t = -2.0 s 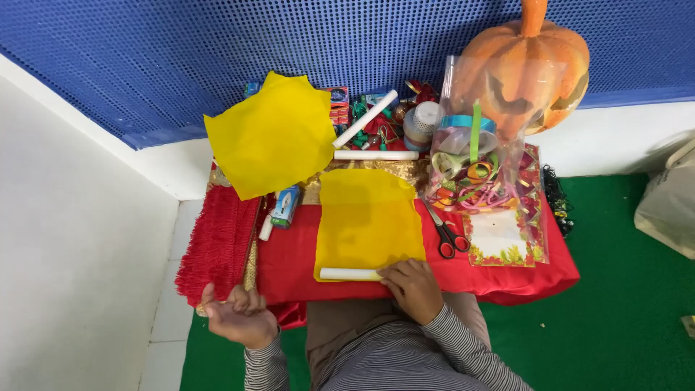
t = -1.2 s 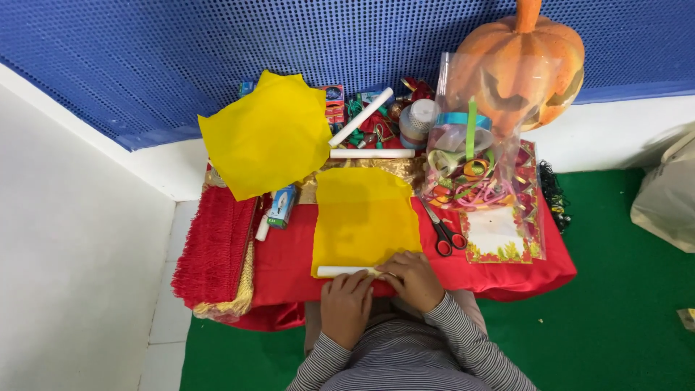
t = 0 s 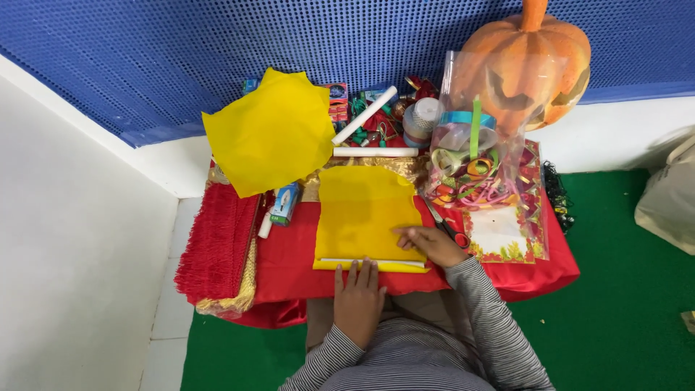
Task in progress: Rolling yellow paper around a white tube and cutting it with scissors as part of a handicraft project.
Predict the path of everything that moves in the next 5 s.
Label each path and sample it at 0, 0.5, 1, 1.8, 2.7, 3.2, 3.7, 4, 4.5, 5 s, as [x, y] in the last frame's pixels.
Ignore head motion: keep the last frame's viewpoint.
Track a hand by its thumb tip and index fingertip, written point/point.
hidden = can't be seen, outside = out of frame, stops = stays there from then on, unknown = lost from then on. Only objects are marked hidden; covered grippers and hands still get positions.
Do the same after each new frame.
right hand: [410, 232]/[394, 230] [414, 225]/[396, 232] [437, 254]/[426, 223] [428, 268]/[423, 259] [427, 270]/[422, 258] [425, 273]/[427, 264] [426, 266]/[425, 264] [431, 254]/[430, 250] [383, 273]/[380, 265] [387, 266]/[383, 258]

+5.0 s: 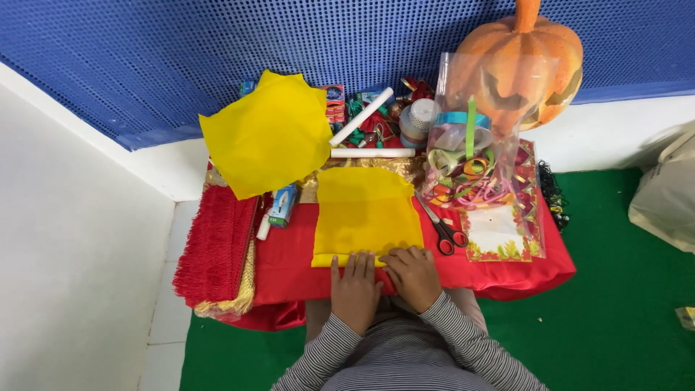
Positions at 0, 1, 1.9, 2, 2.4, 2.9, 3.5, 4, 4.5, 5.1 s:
left hand: [381, 282]/[371, 254] [344, 268]/[345, 254] [328, 271]/[328, 256] [328, 270]/[327, 257] [329, 269]/[327, 258] [329, 269]/[326, 258] [328, 268]/[327, 258] [327, 267]/[327, 257] [326, 264]/[324, 253] [325, 260]/[318, 254]
right hand: [385, 266]/[382, 257] [383, 261]/[381, 253] [386, 259]/[382, 255] [385, 259]/[382, 255] [387, 257]/[383, 253] [398, 262]/[395, 249] [407, 261]/[405, 249] [410, 259]/[410, 249] [409, 258]/[409, 247] [409, 251]/[409, 243]

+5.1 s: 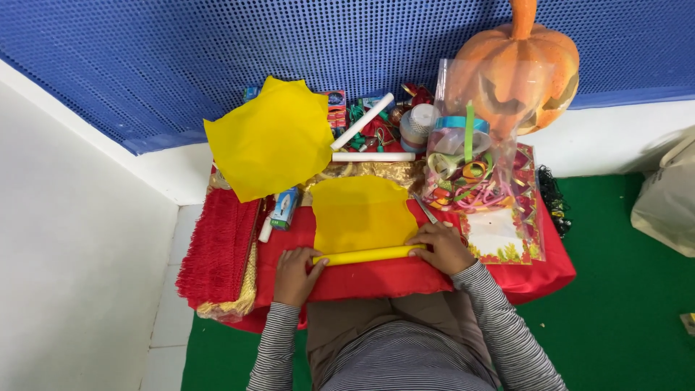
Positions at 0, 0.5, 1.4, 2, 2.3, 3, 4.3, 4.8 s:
left hand: [325, 261]/[318, 256] [324, 256]/[320, 255] [323, 253]/[317, 246] [323, 247]/[317, 252] [323, 246]/[316, 251] [322, 258]/[317, 262] [350, 274]/[342, 272] [366, 288]/[343, 264]

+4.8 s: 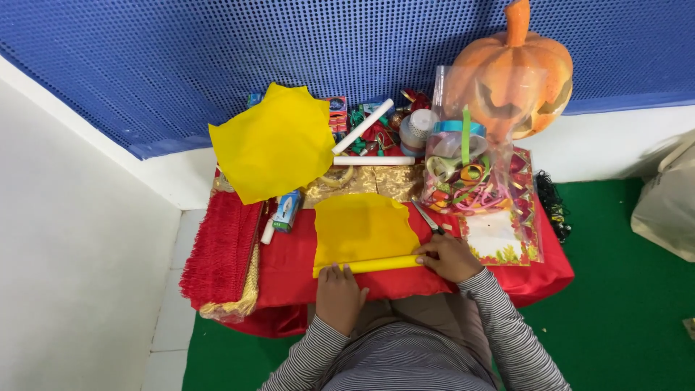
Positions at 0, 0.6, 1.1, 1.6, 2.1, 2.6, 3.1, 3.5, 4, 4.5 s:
left hand: [367, 290]/[344, 266] [372, 290]/[344, 262] [381, 289]/[343, 258] [378, 287]/[342, 258] [374, 284]/[342, 255] [356, 274]/[344, 253] [362, 276]/[350, 254] [362, 275]/[350, 256] [352, 276]/[351, 258] [350, 275]/[350, 258]
right hand: [417, 259]/[412, 253] [417, 255]/[413, 252] [418, 250]/[412, 248] [417, 265]/[411, 250] [417, 260]/[412, 245] [418, 260]/[412, 244] [418, 259]/[412, 244] [419, 261]/[413, 248] [390, 238]/[377, 228] [371, 251]/[354, 230]

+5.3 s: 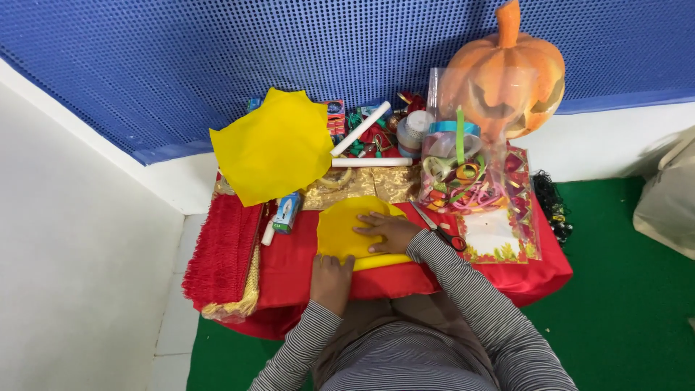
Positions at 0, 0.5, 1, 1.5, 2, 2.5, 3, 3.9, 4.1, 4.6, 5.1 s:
left hand: [343, 272]/[350, 260] [343, 275]/[349, 259] [343, 277]/[348, 255] [344, 275]/[347, 249] [346, 277]/[347, 249] [347, 278]/[347, 250] [358, 270]/[348, 249] [312, 255]/[321, 240] [312, 253]/[321, 237] [322, 256]/[322, 241] [374, 278]/[370, 256]
right hand: [366, 249]/[353, 229] [366, 248]/[353, 229] [364, 249]/[352, 229] [404, 215]/[398, 203] [389, 255]/[385, 255] [370, 262]/[368, 258] [370, 261]/[366, 251] [372, 260]/[370, 253] [373, 261]/[370, 253] [374, 254]/[371, 249] [377, 253]/[370, 247]

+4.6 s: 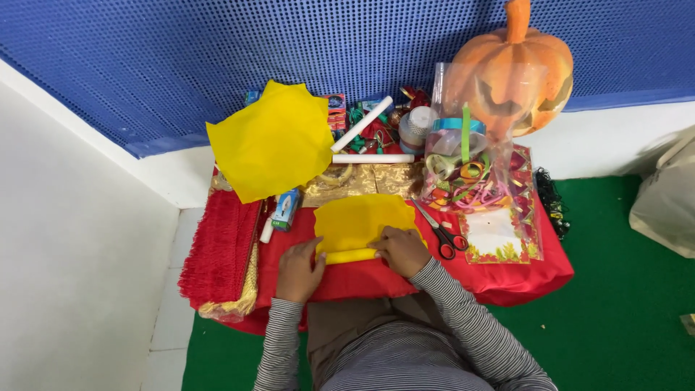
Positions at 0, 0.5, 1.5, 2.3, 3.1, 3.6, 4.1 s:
yellow paper sheet: [367, 228] [367, 227] [368, 223] [366, 218] [364, 214] stops
left hand: [322, 254]/[322, 238] [374, 276]/[371, 254] [374, 266]/[370, 239] [373, 250]/[367, 221] [367, 237]/[365, 208] [374, 222]/[364, 200] [379, 212]/[365, 192]
right hand: [374, 252]/[371, 247] [378, 250]/[370, 244] [382, 261]/[369, 244] [381, 252]/[369, 224] [379, 241]/[368, 212] [374, 228]/[367, 203] [370, 217]/[368, 189]

